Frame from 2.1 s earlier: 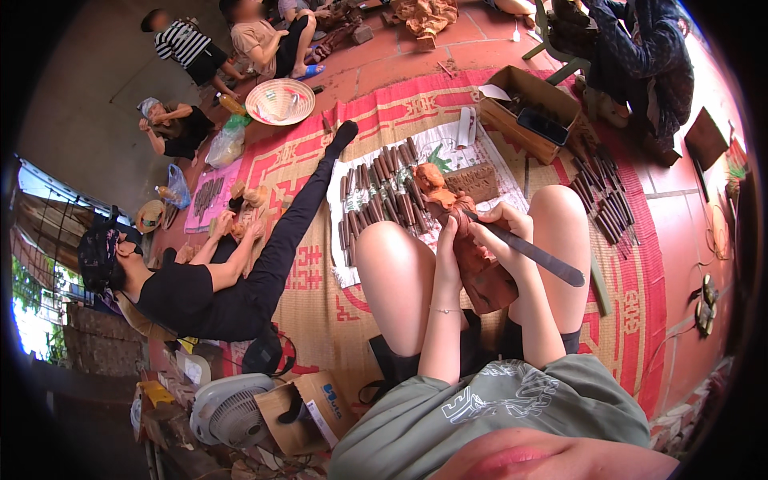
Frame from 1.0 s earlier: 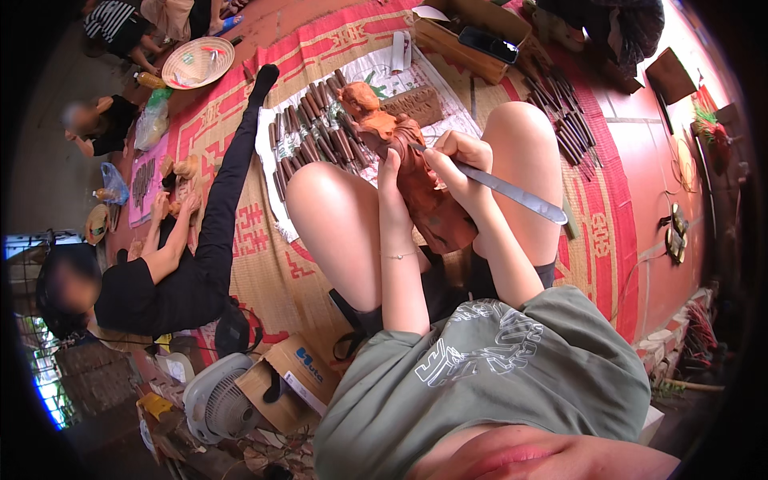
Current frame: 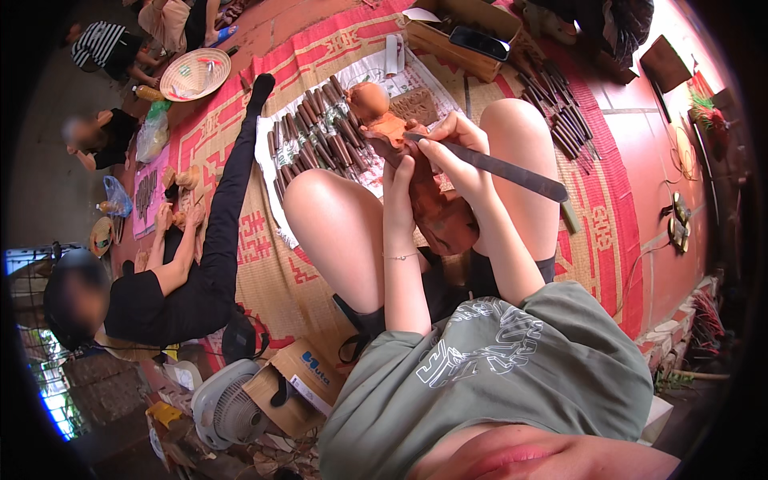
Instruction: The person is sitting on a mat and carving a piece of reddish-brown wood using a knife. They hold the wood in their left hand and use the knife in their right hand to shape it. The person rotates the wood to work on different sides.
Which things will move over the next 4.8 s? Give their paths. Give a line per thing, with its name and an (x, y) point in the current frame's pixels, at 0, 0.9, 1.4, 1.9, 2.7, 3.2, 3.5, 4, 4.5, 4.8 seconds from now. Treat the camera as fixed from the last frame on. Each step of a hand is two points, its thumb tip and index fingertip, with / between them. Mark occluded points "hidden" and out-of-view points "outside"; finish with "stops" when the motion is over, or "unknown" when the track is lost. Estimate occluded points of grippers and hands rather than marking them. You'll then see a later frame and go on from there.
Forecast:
reddish-brown wooden figurine: (415, 172) (348, 101) (350, 105) (349, 101) (350, 96) (356, 98) (359, 99) (363, 99) (366, 99) (370, 100)
long flat metal carving knife: (486, 163) (431, 1) (413, 43) (418, 44) (427, 29) (440, 32) (446, 42) (437, 19) (430, 13) (425, 5)
left hand: (410, 159)/(412, 141) (334, 73)/(347, 78) (328, 84)/(347, 84) (353, 86)/(340, 76) (370, 85)/(345, 69) (377, 90)/(356, 74) (376, 91)/(361, 78) (374, 87)/(366, 77) (376, 85)/(370, 77) (376, 85)/(376, 81)
right hand: (425, 144)/(437, 143) (361, 30)/(361, 26) (342, 56)/(358, 56) (347, 58)/(353, 53) (353, 64)/(365, 63) (364, 67)/(375, 60) (363, 68)/(373, 61) (366, 55)/(383, 60) (368, 55)/(389, 58) (369, 56)/(388, 55)

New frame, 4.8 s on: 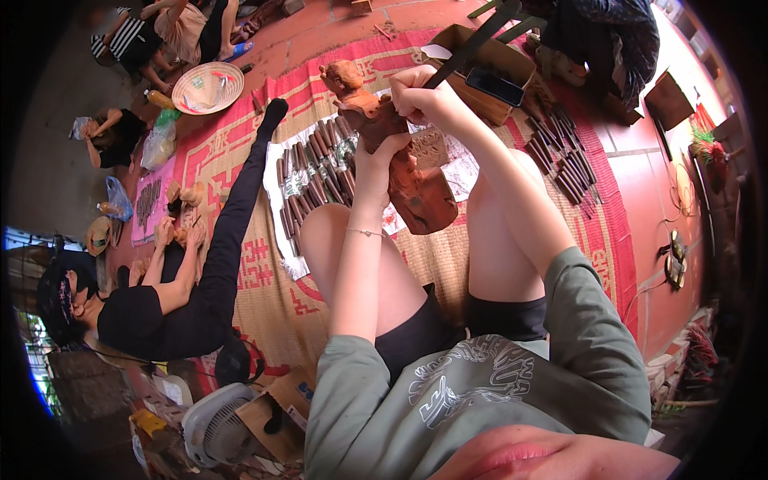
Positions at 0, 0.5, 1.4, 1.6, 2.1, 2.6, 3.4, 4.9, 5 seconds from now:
reddish-brown wooden figurine: (391, 148) (392, 151) (404, 158) stops
long flat metal carving knife: (458, 58) (436, 75) (385, 54) (389, 51) (386, 52) (397, 44) (392, 45) stops
left hand: (400, 134)/(398, 127) (395, 135)/(401, 138) (412, 141)/(420, 144) (410, 144)/(420, 148) (410, 147)/(420, 155) (410, 149)/(425, 156) (405, 150)/(418, 145) (408, 151)/(421, 151) (408, 153)/(420, 154)
right hand: (397, 105)/(416, 106) (404, 91)/(406, 88) (383, 89)/(376, 93) (385, 88)/(377, 92) (382, 84)/(384, 97) (386, 76)/(383, 91) (387, 78)/(385, 94) (386, 81)/(387, 99) (387, 80)/(388, 100)

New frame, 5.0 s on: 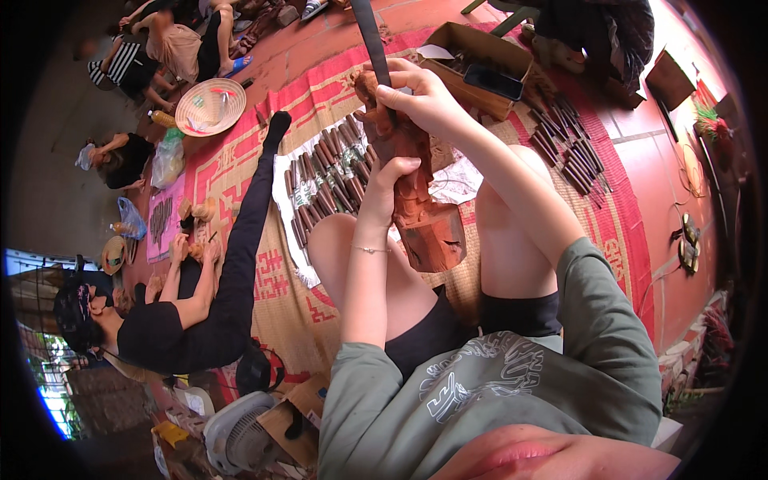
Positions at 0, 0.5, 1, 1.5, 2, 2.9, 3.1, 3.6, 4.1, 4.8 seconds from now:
reddish-brown wooden figurine: (406, 170) (410, 171) (431, 162) (446, 162) (442, 161) (436, 164) (433, 162) (440, 170) (467, 183) (464, 177)
long flat metal carving knife: (376, 54) (377, 48) (411, 37) (426, 31) (430, 30) (419, 32) (413, 38) (420, 34) (457, 25) (449, 31)
left hand: (406, 160)/(420, 159) (405, 161)/(418, 160) (427, 148)/(438, 143) (444, 148)/(457, 152) (437, 147)/(452, 150) (429, 149)/(443, 150) (426, 151)/(439, 149) (437, 158)/(451, 151) (464, 163)/(481, 159) (462, 158)/(478, 161)
right hand: (378, 90)/(382, 110) (379, 91)/(379, 102) (413, 85)/(400, 80) (428, 84)/(424, 87) (423, 82)/(412, 77) (417, 85)/(410, 81) (413, 90)/(404, 85) (420, 88)/(413, 87) (447, 80)/(432, 86) (444, 83)/(434, 82)

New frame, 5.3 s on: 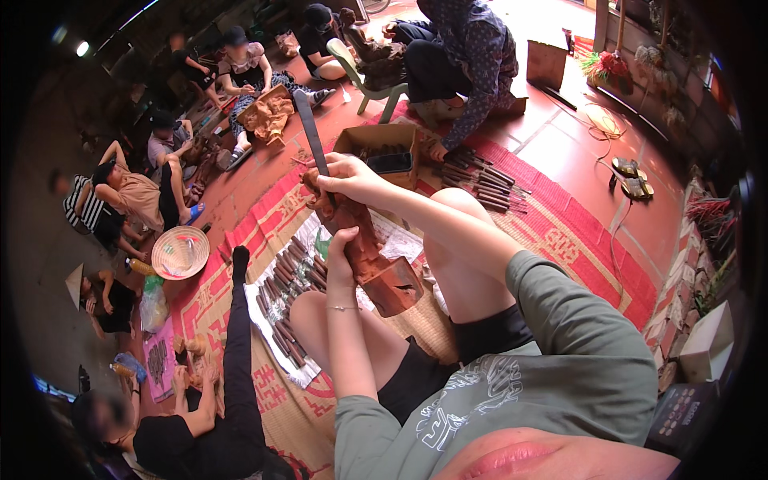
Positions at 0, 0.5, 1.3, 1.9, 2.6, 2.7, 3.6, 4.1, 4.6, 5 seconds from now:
reddish-brown wooden figurine: (360, 241) (356, 242) (357, 239) (355, 242) (322, 252) (327, 255) stops
long flat metal carving knife: (314, 144) (312, 152) (307, 156) (306, 153) (266, 176) stops
left hand: (350, 229)/(366, 227) (347, 230)/(363, 225) (349, 229)/(364, 226) (346, 232)/(361, 229) (324, 247)/(336, 247) (324, 246)/(336, 245) (321, 246)/(333, 242) (322, 247)/(327, 254) (323, 248)/(333, 249) (323, 248)/(335, 245)
right hand: (317, 182)/(313, 185) (315, 188)/(310, 187) (316, 194)/(312, 191) (315, 189)/(310, 185) (285, 211)/(294, 220) (285, 211)/(294, 218) (283, 209)/(290, 217) stops

